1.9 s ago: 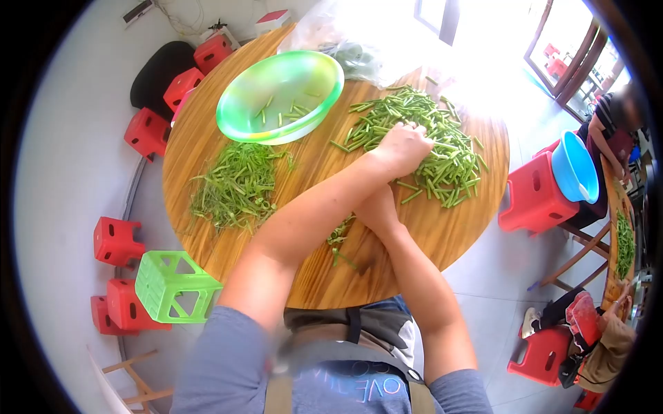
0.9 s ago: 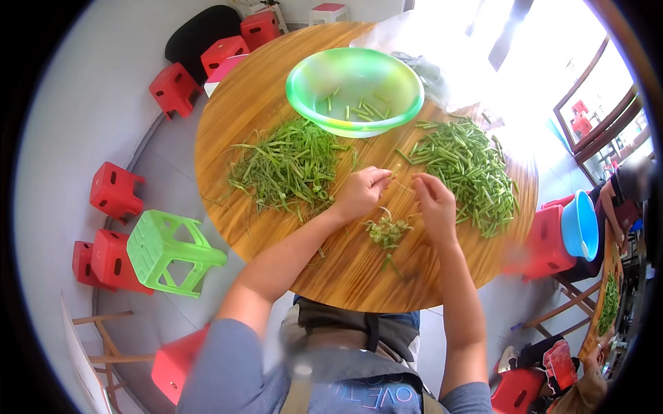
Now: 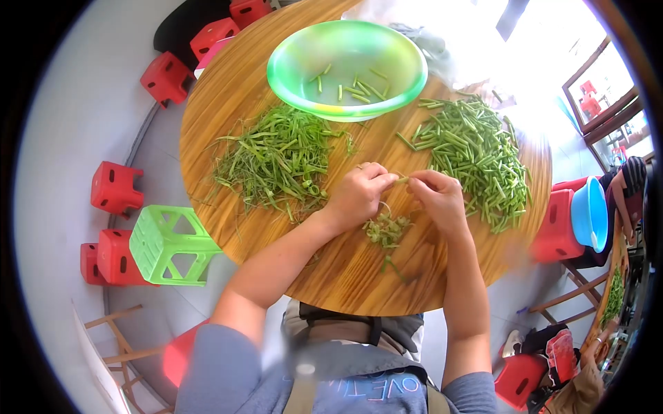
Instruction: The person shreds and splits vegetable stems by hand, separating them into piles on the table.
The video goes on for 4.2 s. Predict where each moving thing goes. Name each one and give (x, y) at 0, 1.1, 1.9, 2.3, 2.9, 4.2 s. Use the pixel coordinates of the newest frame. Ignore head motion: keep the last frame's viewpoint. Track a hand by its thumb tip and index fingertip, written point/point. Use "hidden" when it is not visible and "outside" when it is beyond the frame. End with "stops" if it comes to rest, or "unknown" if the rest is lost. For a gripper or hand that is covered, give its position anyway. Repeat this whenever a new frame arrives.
short green vegetable stem: (402, 179) (398, 176) (402, 180) (397, 178) (363, 153) hidden
left hand: (383, 185)/(395, 177) (372, 184)/(392, 177) (378, 192)/(399, 181) (397, 187)/(399, 179) (349, 148)/(360, 152) (407, 143)/(405, 141)
right hand: (412, 179)/(410, 179) (413, 175)/(404, 182) (413, 179)/(407, 184) (407, 184)/(405, 180) (426, 179)/(420, 180) (413, 175)/(413, 173)

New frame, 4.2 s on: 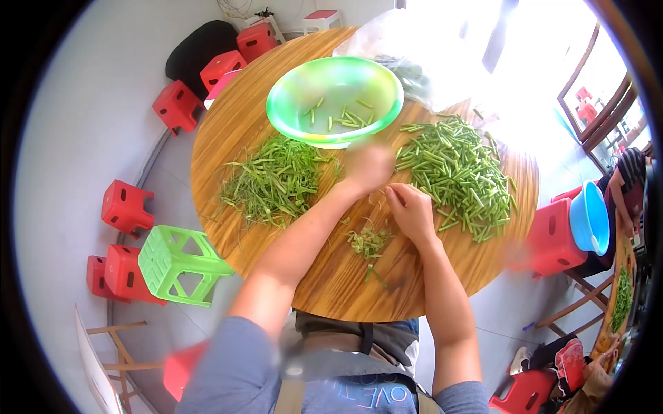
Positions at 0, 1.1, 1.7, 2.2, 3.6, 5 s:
short green vegetable stem: hidden (384, 189) (384, 193) (384, 190) (372, 177) (385, 195)
left hand: (388, 164)/(386, 163) (375, 192)/(380, 185) (366, 196)/(379, 192) (368, 194)/(378, 188) (369, 178)/(377, 177) (373, 200)/(383, 191)

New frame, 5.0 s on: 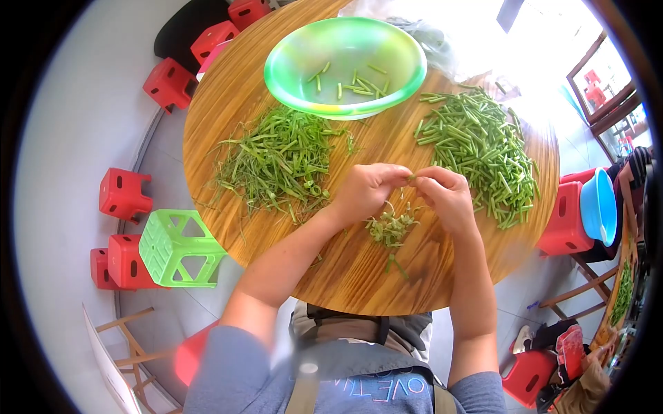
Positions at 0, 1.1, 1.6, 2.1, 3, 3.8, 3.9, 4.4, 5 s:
short green vegetable stem: (410, 178) (403, 169) (408, 178) (409, 181) (395, 160) (387, 168) (388, 170) (391, 176) (399, 178)
left hand: (395, 183)/(407, 173) (390, 172)/(402, 165) (391, 179)/(404, 174) (391, 184)/(407, 176) (376, 144)/(385, 150) (380, 148)/(385, 155) (382, 151)/(386, 158) (386, 156)/(388, 164) (393, 160)/(397, 167)
right hand: (419, 180)/(412, 179) (414, 180)/(410, 175) (414, 181)/(410, 182) (417, 183)/(411, 184) (423, 180)/(421, 178) (402, 188)/(402, 181) (401, 188)/(401, 181) (400, 192)/(399, 185) (409, 186)/(407, 178)

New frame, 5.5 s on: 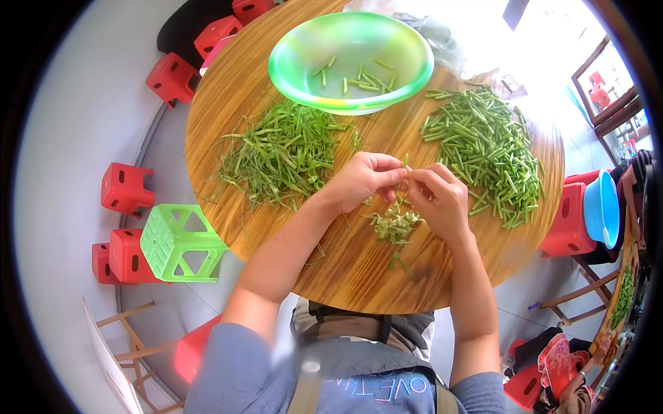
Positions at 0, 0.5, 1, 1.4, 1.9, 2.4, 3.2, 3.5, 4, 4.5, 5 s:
short green vegetable stem: (405, 168) (390, 146) (402, 158) (406, 164) (403, 163) (353, 83) (363, 54) stops
short green vegetable stem: hidden hidden hidden hidden hidden hidden hidden (439, 143) (415, 154) (413, 165) (415, 171)
left hand: (406, 172)/(408, 175) (381, 145)/(391, 151) (393, 155)/(403, 162) (400, 164)/(406, 167) (397, 162)/(405, 167) (366, 89)/(363, 89) (436, 142)/(431, 134) (442, 142)/(437, 136) (414, 167)/(413, 155) (404, 169)/(407, 159) (398, 170)/(410, 164)
right hand: (412, 183)/(412, 175) (417, 182)/(415, 178) (408, 183)/(409, 175) (409, 188)/(409, 183) (425, 175)/(426, 173) (407, 184)/(412, 182) (417, 181)/(418, 176) (420, 179)/(425, 181) (434, 160)/(432, 158) (425, 169)/(423, 168) (424, 177)/(417, 179)

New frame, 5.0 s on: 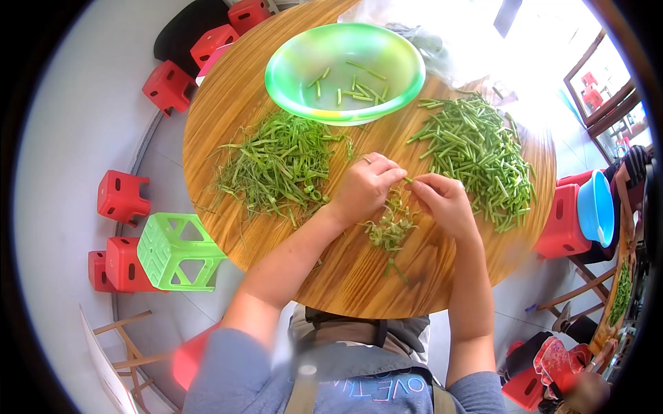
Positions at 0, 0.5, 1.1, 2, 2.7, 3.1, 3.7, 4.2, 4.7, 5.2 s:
short green vegetable stem: (408, 179) (411, 178) (394, 158) (407, 171) (416, 178) (390, 155) (401, 156) (413, 175) (404, 162) (408, 179)
left hand: (391, 179)/(403, 173) (394, 180)/(405, 173) (388, 158)/(395, 153) (390, 177)/(403, 168) (400, 186)/(410, 177) (386, 156)/(395, 152) (393, 163)/(395, 160) (403, 175)/(406, 171) (399, 173)/(404, 161) (392, 180)/(404, 172)
right hand: (416, 185)/(410, 187) (419, 183)/(415, 184) (426, 181)/(420, 182) (421, 176)/(414, 179) (423, 179)/(417, 183) (424, 180)/(419, 185) (417, 179)/(415, 176) (426, 171)/(423, 163) (414, 175)/(411, 171) (414, 183)/(412, 180)

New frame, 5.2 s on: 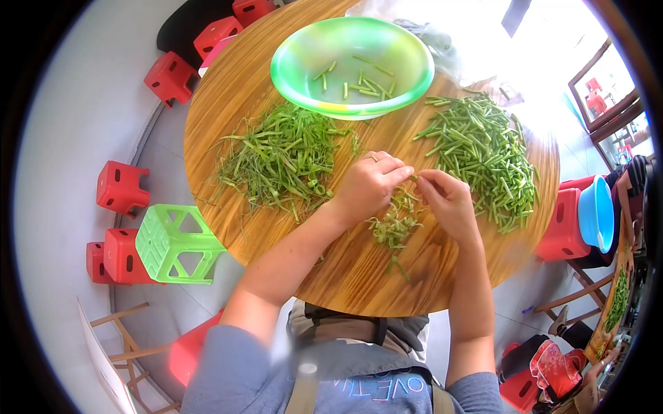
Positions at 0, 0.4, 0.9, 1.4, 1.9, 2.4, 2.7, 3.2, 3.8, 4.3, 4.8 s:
short green vegetable stem: (414, 176) (414, 178) (416, 179) (416, 178) (418, 180) (419, 178) (402, 158) (396, 144) (404, 176) (402, 193) (419, 172)
left hand: (399, 177)/(411, 169) (396, 178)/(408, 170) (399, 183)/(411, 173) (397, 180)/(412, 173) (401, 184)/(411, 173) (405, 181)/(416, 175) (396, 154)/(404, 150) (385, 143)/(397, 144) (398, 172)/(399, 176) (401, 187)/(400, 193) (409, 171)/(412, 164)
right hand: (421, 181)/(418, 178) (420, 183)/(416, 182) (421, 182)/(417, 182) (423, 182)/(417, 184) (424, 182)/(419, 185) (427, 181)/(422, 184) (425, 182)/(422, 184) (416, 188)/(415, 187) (415, 186)/(415, 182) (413, 201)/(409, 199) (429, 180)/(425, 179)

